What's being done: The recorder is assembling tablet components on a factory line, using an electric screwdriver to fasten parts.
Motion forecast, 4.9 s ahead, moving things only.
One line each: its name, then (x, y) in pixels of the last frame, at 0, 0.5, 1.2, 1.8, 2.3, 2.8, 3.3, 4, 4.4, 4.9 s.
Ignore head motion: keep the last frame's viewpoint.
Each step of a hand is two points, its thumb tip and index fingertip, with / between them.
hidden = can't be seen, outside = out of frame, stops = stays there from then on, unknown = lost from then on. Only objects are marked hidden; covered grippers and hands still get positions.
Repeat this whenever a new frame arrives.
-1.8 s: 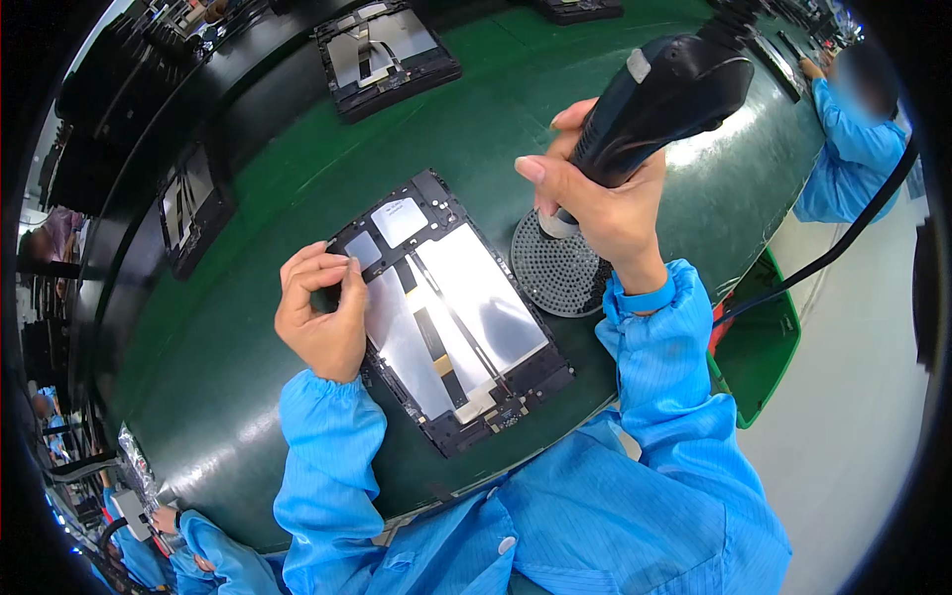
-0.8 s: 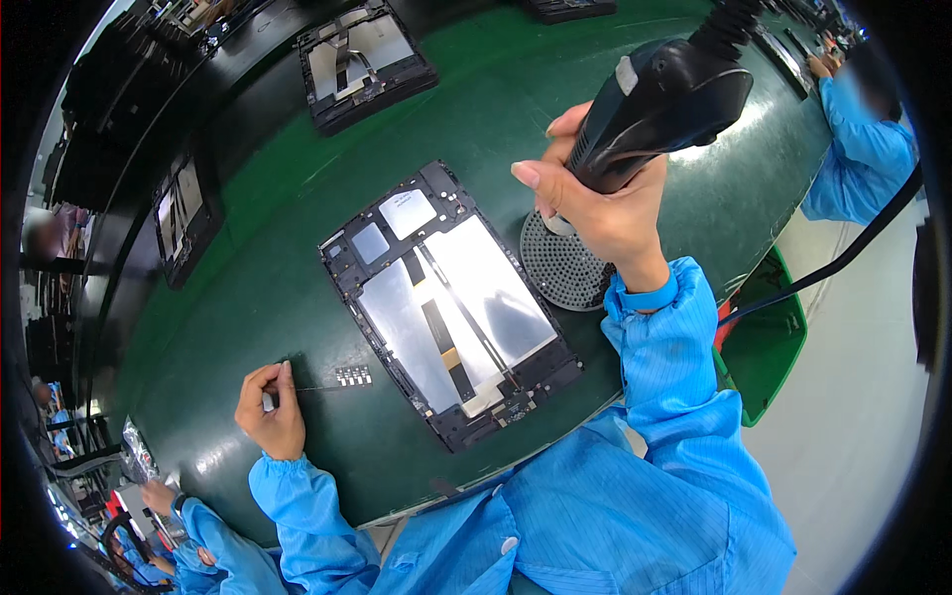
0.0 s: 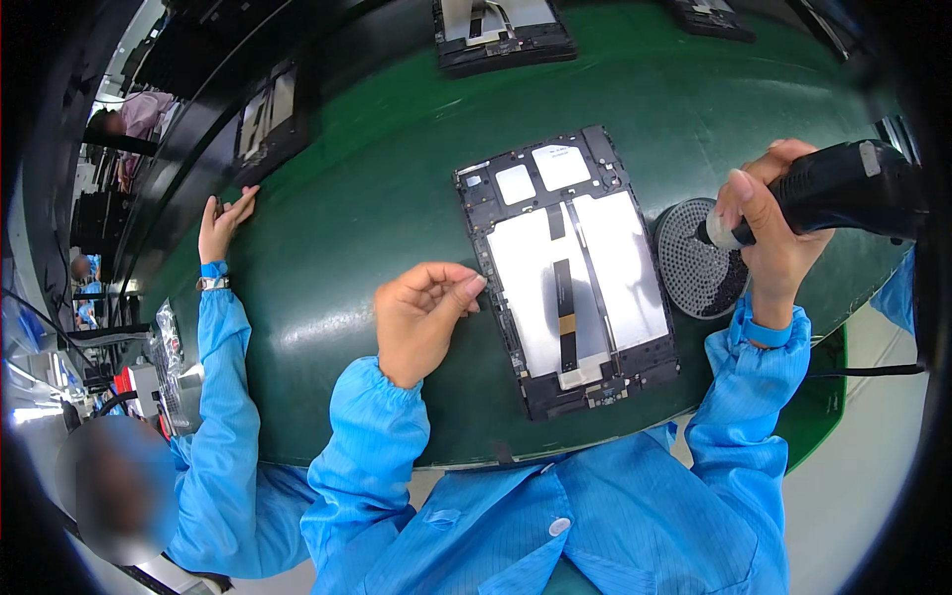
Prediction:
black electric screwdriver: (818, 193) (814, 186) (787, 195) (541, 131) (502, 166) (491, 191) (517, 227) (833, 172) (814, 163) (755, 203)
left hand: (475, 284)/(472, 276) (484, 260)/(479, 253) (501, 271)/(476, 176) (480, 261)/(467, 169) (482, 263)/(467, 170) (480, 248)/(469, 169) (482, 251)/(476, 177) (458, 271)/(436, 174) (454, 267)/(435, 172) (448, 249)/(435, 177)
right hand: (736, 179)/(769, 143) (737, 173)/(770, 136) (704, 192)/(742, 161) (405, 228)/(422, 148) (389, 250)/(397, 185) (381, 268)/(384, 206) (396, 290)/(402, 217) (721, 149)/(751, 128) (702, 152)/(736, 128) (531, 202)/(591, 91)

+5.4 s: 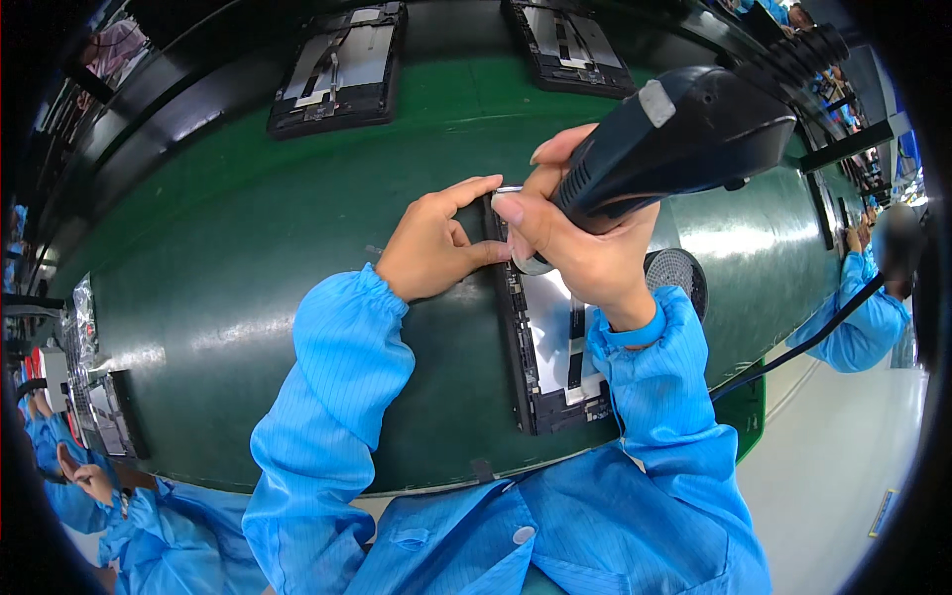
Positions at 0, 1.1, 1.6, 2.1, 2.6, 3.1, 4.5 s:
black electric screwdriver: (662, 153) (770, 286) (757, 383) (773, 355) (736, 302) (733, 276) (812, 243)
open black tablet assembly: (568, 315) (568, 315) (587, 303) (520, 233) (174, 130) (178, 148) (178, 148)
open black tablet assembly: (339, 67) (339, 67) (339, 67) (339, 67) (339, 67) (326, 61) (637, 271)
left hand: (505, 258)/(501, 189) (530, 266)/(517, 208) (540, 401)/(513, 345) (496, 337)/(461, 281) (152, 154)/(147, 145) (254, 170)/(287, 108) (584, 402)/(613, 369)
right hand: (501, 203)/(536, 148) (698, 329)/(702, 299) (719, 434)/(695, 415) (726, 411)/(717, 379) (674, 358)/(678, 306) (672, 321)/(689, 234) (770, 226)/(779, 217)

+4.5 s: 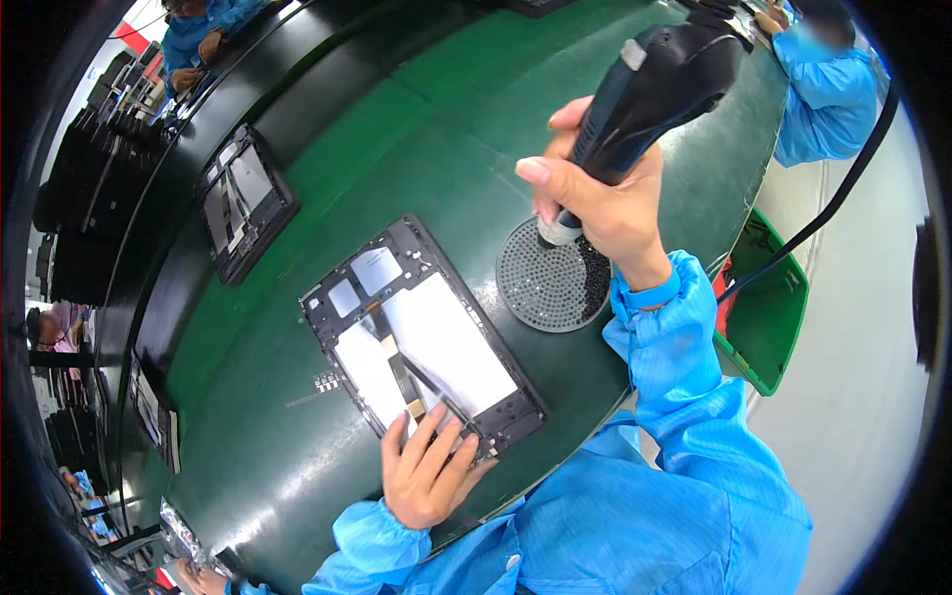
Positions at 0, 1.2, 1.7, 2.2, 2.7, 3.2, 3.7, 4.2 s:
black electric screwdriver: (643, 112) (598, 130) (624, 163) (631, 139) (540, 233) (310, 335) (251, 303) (261, 310)
clear strip of small metal brackets: (324, 382) (324, 382) (343, 384) (349, 385) hidden hidden hidden hidden
left hand: (475, 465)/(462, 440) (478, 442)/(463, 419) (337, 397)/(323, 380) (344, 389)/(334, 384) (344, 386)/(343, 379) (352, 362)/(348, 358) stops
right hand: (527, 168)/(551, 128) (506, 180)/(526, 131) (555, 185)/(563, 124) (578, 176)/(573, 141) (461, 271)/(476, 165) (293, 388)/(256, 315) (254, 387)/(230, 343) (265, 396)/(240, 361)

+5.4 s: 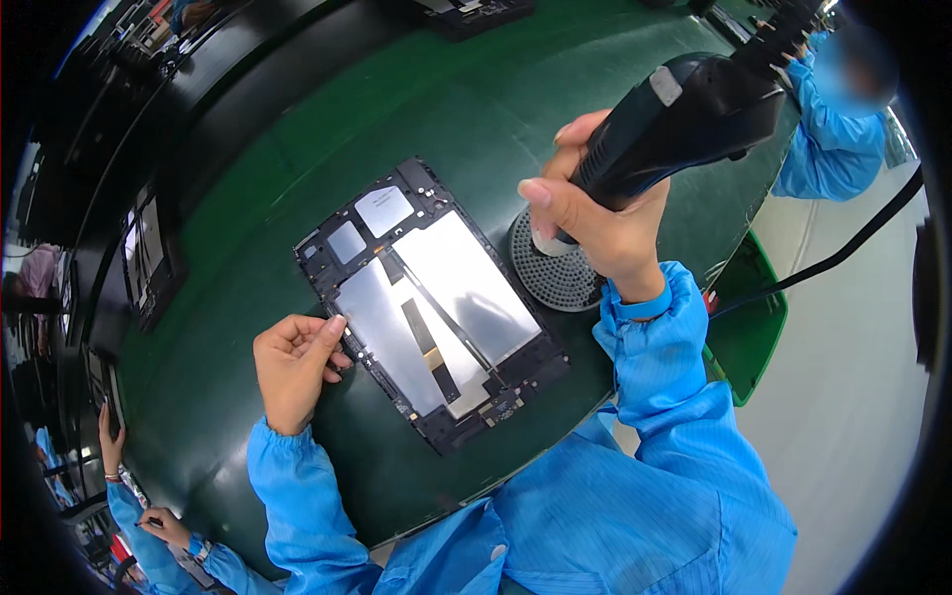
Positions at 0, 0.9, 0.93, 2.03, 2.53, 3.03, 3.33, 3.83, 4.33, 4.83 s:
black electric screwdriver: (662, 137) (519, 184) (431, 188) (250, 171) (362, 103) (504, 184) (478, 203) (481, 169) (483, 166) (695, 102)
open black tablet assembly: (431, 305) (431, 305) (431, 305) (431, 305) (396, 303) (154, 219) stops
open black tablet assembly: (149, 256) (149, 256) (149, 256) (149, 256) (149, 256) (149, 256) (130, 282) (119, 266) (144, 277) (456, 281)
left hand: (339, 320)/(337, 331) (345, 338)/(348, 334) (344, 340)/(348, 336) (355, 369)/(348, 367) (477, 400)/(470, 374) (206, 270)/(190, 237) (146, 367)/(128, 323) (121, 321)/(106, 305) (120, 390)/(92, 377) (524, 415)/(526, 388)
right hand: (529, 187)/(553, 141) (354, 285)/(363, 157) (308, 299)/(299, 185) (230, 304)/(214, 257) (275, 251)/(265, 182) (416, 266)/(420, 195) (414, 279)/(408, 218) (426, 263)/(428, 178) (448, 237)/(469, 169) (577, 136)/(607, 80)

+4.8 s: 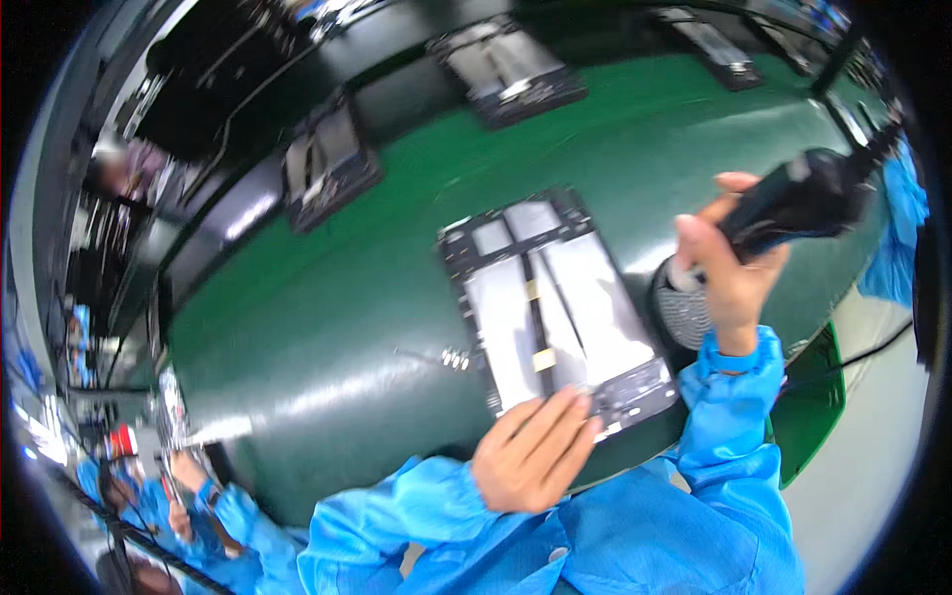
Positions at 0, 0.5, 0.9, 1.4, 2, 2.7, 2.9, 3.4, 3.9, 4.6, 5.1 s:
black electric screwdriver: (781, 211) (753, 237) (721, 249) (730, 268) (801, 200) (778, 193) (770, 189) (764, 245) (616, 221) (506, 201) (518, 209)
clear strip of small metal brackets: (454, 358) (453, 363) (459, 370) (452, 361) (449, 352) (444, 337) stops
left hand: (576, 444)/(585, 421) (442, 374)/(434, 344) (451, 377)/(444, 360) (447, 371)/(429, 363) (503, 309)/(497, 313) (560, 343)/(547, 350) (535, 359)/(522, 365) (481, 332)/(476, 323) (485, 308)/(473, 304) stops
right hand: (682, 222)/(715, 176) (654, 257)/(697, 197) (629, 275)/(665, 216) (604, 324)/(655, 196) (713, 207)/(734, 188) (690, 209)/(711, 188) (682, 211)/(705, 187) (685, 239)/(723, 185) (470, 295)/(486, 210) (407, 297)/(411, 230) (411, 303)/(410, 261)

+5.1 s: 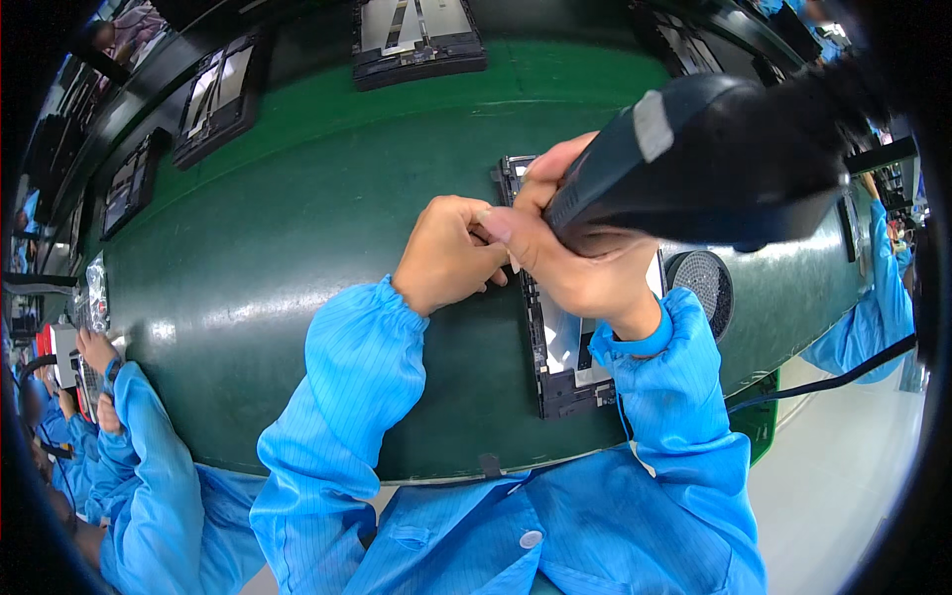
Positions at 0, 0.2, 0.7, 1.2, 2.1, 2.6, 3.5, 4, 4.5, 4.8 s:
black electric screwdriver: (692, 167) (683, 178) (842, 278) (812, 240) (703, 96) (682, 105) (809, 212) (778, 267) (749, 258) (735, 243)
open black tablet assembly: (583, 290) (583, 290) (583, 290) (583, 290) (583, 290) (583, 290) (583, 290) (507, 49) outside outside
open black tablet assembly: (416, 37) (416, 37) (416, 37) (416, 37) (416, 37) (416, 37) (416, 37) (416, 37) (306, 40) (286, 40)
left hand: (514, 247)/(510, 245) (513, 242)/(514, 240) (515, 252)/(496, 250) (505, 249)/(490, 249) (509, 229)/(508, 238) (513, 231)/(510, 242) (575, 374)/(581, 352) (496, 146)/(491, 106) (259, 134)/(273, 82) (239, 113)/(244, 76)
right hand: (500, 216)/(537, 165) (510, 212)/(550, 159) (785, 246)/(813, 230) (739, 216)/(764, 205) (522, 156)/(563, 95) (514, 163)/(548, 108) (674, 179)/(727, 136) (688, 263)/(732, 220) (707, 300)/(704, 248) (699, 286)/(712, 231)

